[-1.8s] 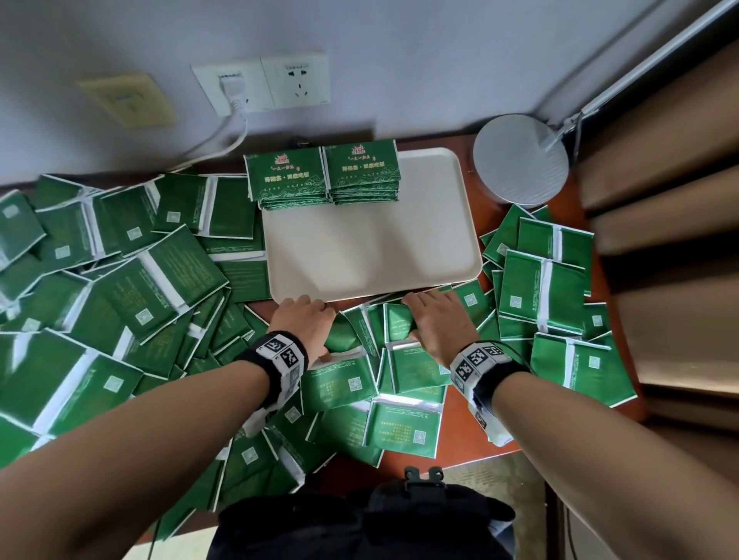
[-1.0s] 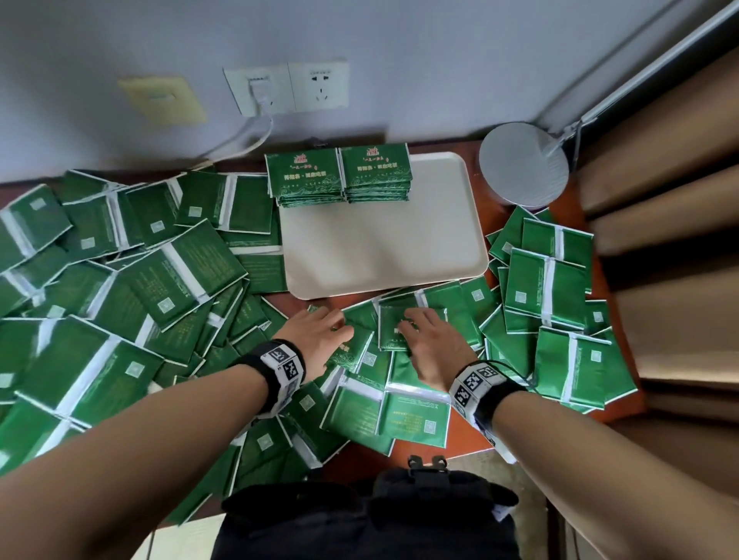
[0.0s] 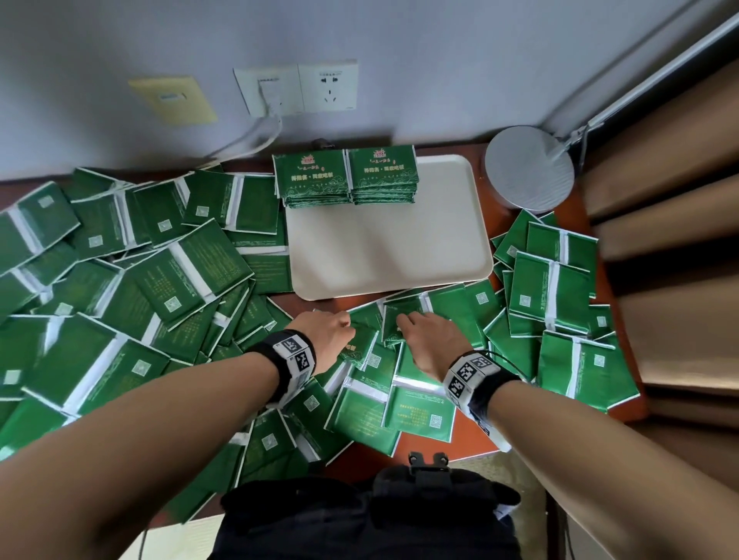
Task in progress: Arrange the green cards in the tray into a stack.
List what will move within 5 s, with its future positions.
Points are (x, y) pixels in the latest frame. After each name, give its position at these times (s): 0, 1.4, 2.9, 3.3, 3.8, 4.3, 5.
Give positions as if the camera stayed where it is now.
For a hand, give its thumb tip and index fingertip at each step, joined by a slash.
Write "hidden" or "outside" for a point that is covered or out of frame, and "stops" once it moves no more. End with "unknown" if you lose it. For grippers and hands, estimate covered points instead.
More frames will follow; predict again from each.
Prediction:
green card: (350, 343) (316, 169) stops
green card: (406, 326) (380, 164) stops
green card: (367, 395) (367, 395) (369, 396) (347, 339) (342, 329) (344, 329) (350, 322)
green card: (423, 395) (423, 395) (418, 392) (426, 349) (422, 340) (418, 331) (420, 332)
left hand: (333, 340)/(343, 334) (319, 186)/(322, 174) (383, 369)/(390, 344) (349, 308)/(347, 297) (338, 308)/(338, 303) (334, 345)/(337, 330) (339, 335)/(362, 306)
right hand: (416, 342)/(406, 330) (378, 188)/(377, 173) (426, 376)/(430, 348) (440, 327)/(428, 300) (440, 342)/(431, 324) (426, 361)/(421, 333) (421, 358)/(414, 326)

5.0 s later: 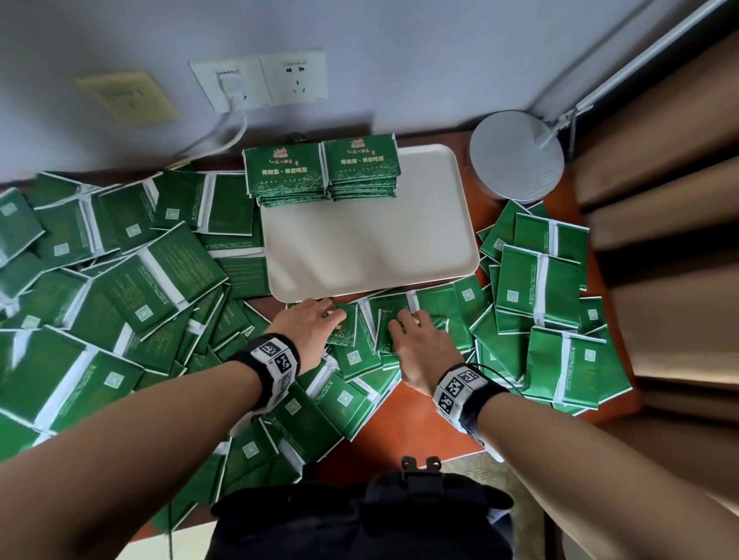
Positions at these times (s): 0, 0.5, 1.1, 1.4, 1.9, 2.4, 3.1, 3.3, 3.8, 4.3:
green card: (331, 324) (328, 318) (289, 155) (292, 159) (289, 166) (282, 166) stops
green card: (404, 331) (404, 320) (357, 146) (354, 148) (359, 156) stops
green card: (359, 350) (359, 350) (359, 350) (359, 350) (359, 350) (359, 350) (359, 350) (359, 346) (348, 351) (328, 354)
green card: (414, 318) (414, 318) (414, 318) (414, 318) (414, 318) (414, 318) (414, 318) (417, 329) (416, 329) (401, 344)
left hand: (319, 339)/(342, 308) (322, 317)/(325, 317) (288, 153)/(292, 162) (285, 147)/(289, 154) (293, 187)/(294, 176) (301, 211)/(302, 190) (356, 335)/(353, 309) (355, 343)/(358, 307) (345, 339)/(331, 331) (313, 353)/(312, 306)
right hand: (404, 360)/(397, 327) (409, 338)/(401, 333) (379, 180)/(357, 155) (375, 168)/(359, 150) (355, 184)/(352, 159) (365, 210)/(359, 180) (424, 333)/(411, 292) (422, 335)/(418, 293) (411, 342)/(422, 286) (396, 338)/(421, 282)

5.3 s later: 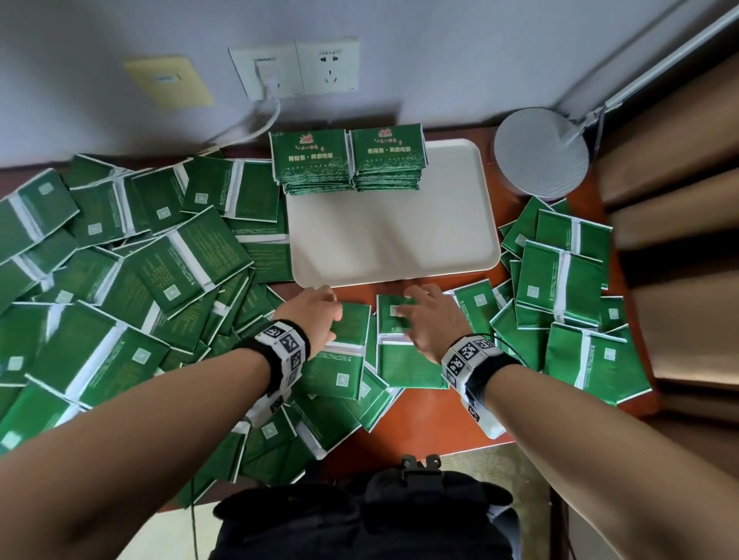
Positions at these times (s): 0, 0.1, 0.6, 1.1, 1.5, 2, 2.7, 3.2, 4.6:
green card: (337, 349) (338, 349) (337, 349) (332, 343) (344, 346) (347, 343) (349, 306) (348, 230) (399, 206)
green card: (410, 342) (410, 342) (411, 342) (412, 347) (400, 354) (403, 354) (395, 305) (402, 219) (450, 162)
left hand: (336, 332)/(337, 315) (336, 335)/(335, 316) (334, 332)/(336, 300) (320, 320)/(333, 309) (331, 366)/(343, 332) (326, 353)/(346, 324) (342, 298)/(336, 300) (335, 233)/(336, 233) (402, 219)/(404, 208)
right hand: (403, 330)/(394, 309) (409, 325)/(396, 308) (409, 326)/(402, 291) (422, 323)/(409, 316) (410, 388)/(401, 340) (407, 371)/(401, 348) (410, 326)/(397, 304) (424, 246)/(412, 231) (441, 199)/(441, 175)

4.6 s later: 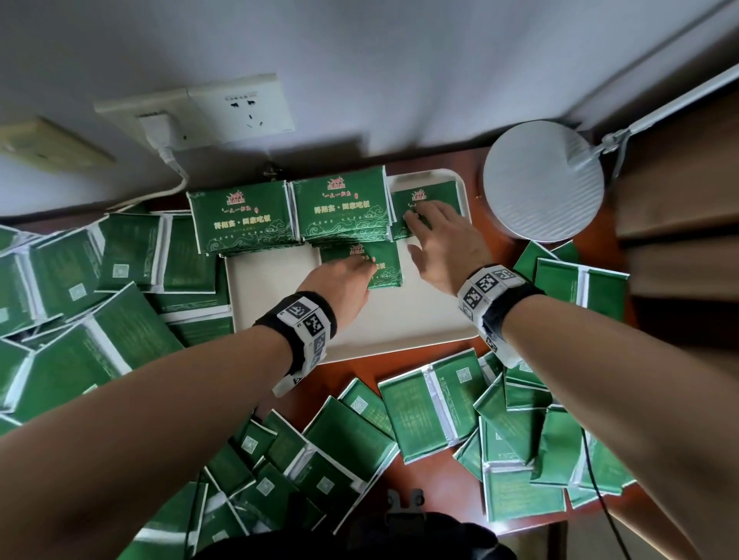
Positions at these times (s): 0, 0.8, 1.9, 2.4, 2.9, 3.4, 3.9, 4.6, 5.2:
green card: (348, 438) (348, 438) (338, 422) (340, 416) (348, 403) (353, 399) (357, 395) (357, 395) (362, 399)
green card: (435, 402) (435, 402) (418, 437) (425, 424) (412, 420) (419, 415) (423, 414) (421, 417) (414, 416)
left hand: (365, 284)/(370, 266) (371, 337)/(375, 316) (333, 396)/(332, 366) (333, 382)/(345, 365) (325, 406)/(337, 400) (336, 424)/(355, 384) (326, 410)/(358, 378) (328, 415)/(352, 387) (343, 400)/(357, 383)
right hand: (414, 252)/(415, 220) (426, 335)/(428, 300) (396, 404)/(410, 346) (411, 401)/(431, 367) (416, 443)/(416, 404) (409, 457)/(415, 422) (421, 438)/(422, 416) (422, 436)/(415, 418) (414, 425)/(408, 411)

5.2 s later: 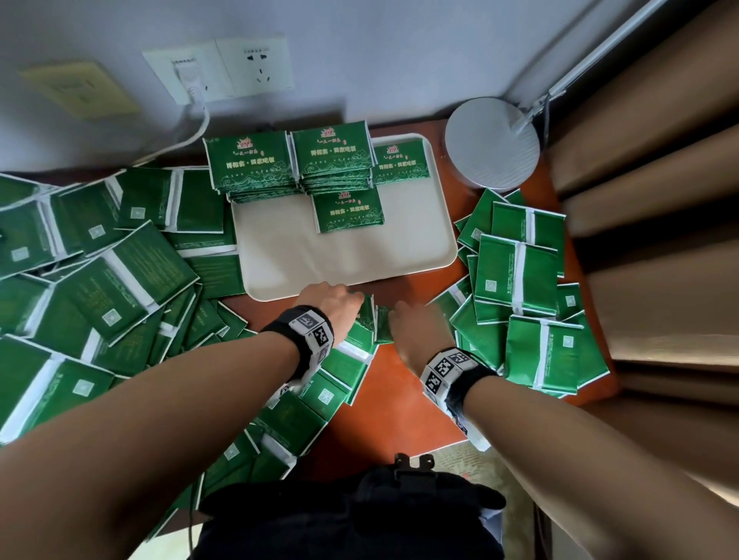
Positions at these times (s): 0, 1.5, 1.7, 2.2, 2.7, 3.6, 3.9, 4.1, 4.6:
green card: (356, 312) (351, 211) stops
green card: (401, 324) (398, 162) (397, 163) (399, 157) stops
left hand: (340, 309)/(351, 299) (358, 230)/(354, 207) (358, 229)/(353, 206) (358, 228)/(353, 207) (354, 250)/(351, 227) (479, 313)/(475, 297) (494, 293)/(484, 279) (508, 282)/(501, 269) (521, 274)/(568, 276)
right hand: (401, 332)/(395, 325) (397, 187)/(397, 156) (395, 190)/(395, 156) (393, 177)/(382, 147) (409, 227)/(406, 195) (539, 355)/(540, 306) (543, 348)/(506, 313) (536, 335)/(513, 313) (547, 317)/(556, 310)

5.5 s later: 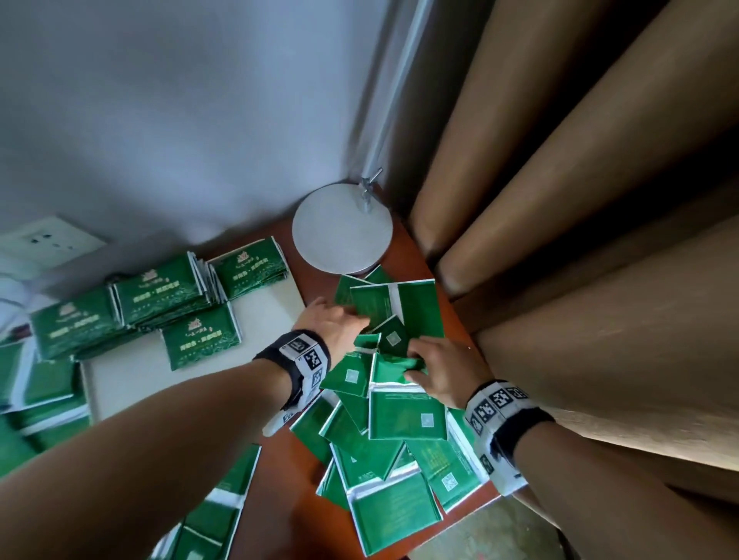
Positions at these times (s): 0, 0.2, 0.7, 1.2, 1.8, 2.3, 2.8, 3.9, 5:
green card: (346, 364) (332, 368) (327, 384) (329, 386) (231, 346) (199, 334) stops
green card: (406, 395) (412, 390) (412, 391) (402, 389) (315, 321) (240, 266) stops
green card: hidden hidden hidden hidden (367, 376) (367, 376) (367, 376) (369, 383) (364, 397)
left hand: (349, 343)/(367, 316) (320, 352)/(348, 331) (310, 411)/(329, 382) (305, 422)/(326, 387) (204, 365)/(223, 342) (190, 363)/(208, 338) (208, 367)/(208, 333) (315, 440)/(313, 392) (311, 433)/(298, 423)
right hand: (403, 371)/(411, 361) (418, 375)/(421, 365) (410, 421)/(404, 374) (407, 415)/(407, 379) (348, 359)/(332, 342) (266, 279)/(253, 264) (233, 305)/(225, 266) (365, 392)/(343, 346) (356, 397)/(345, 351)

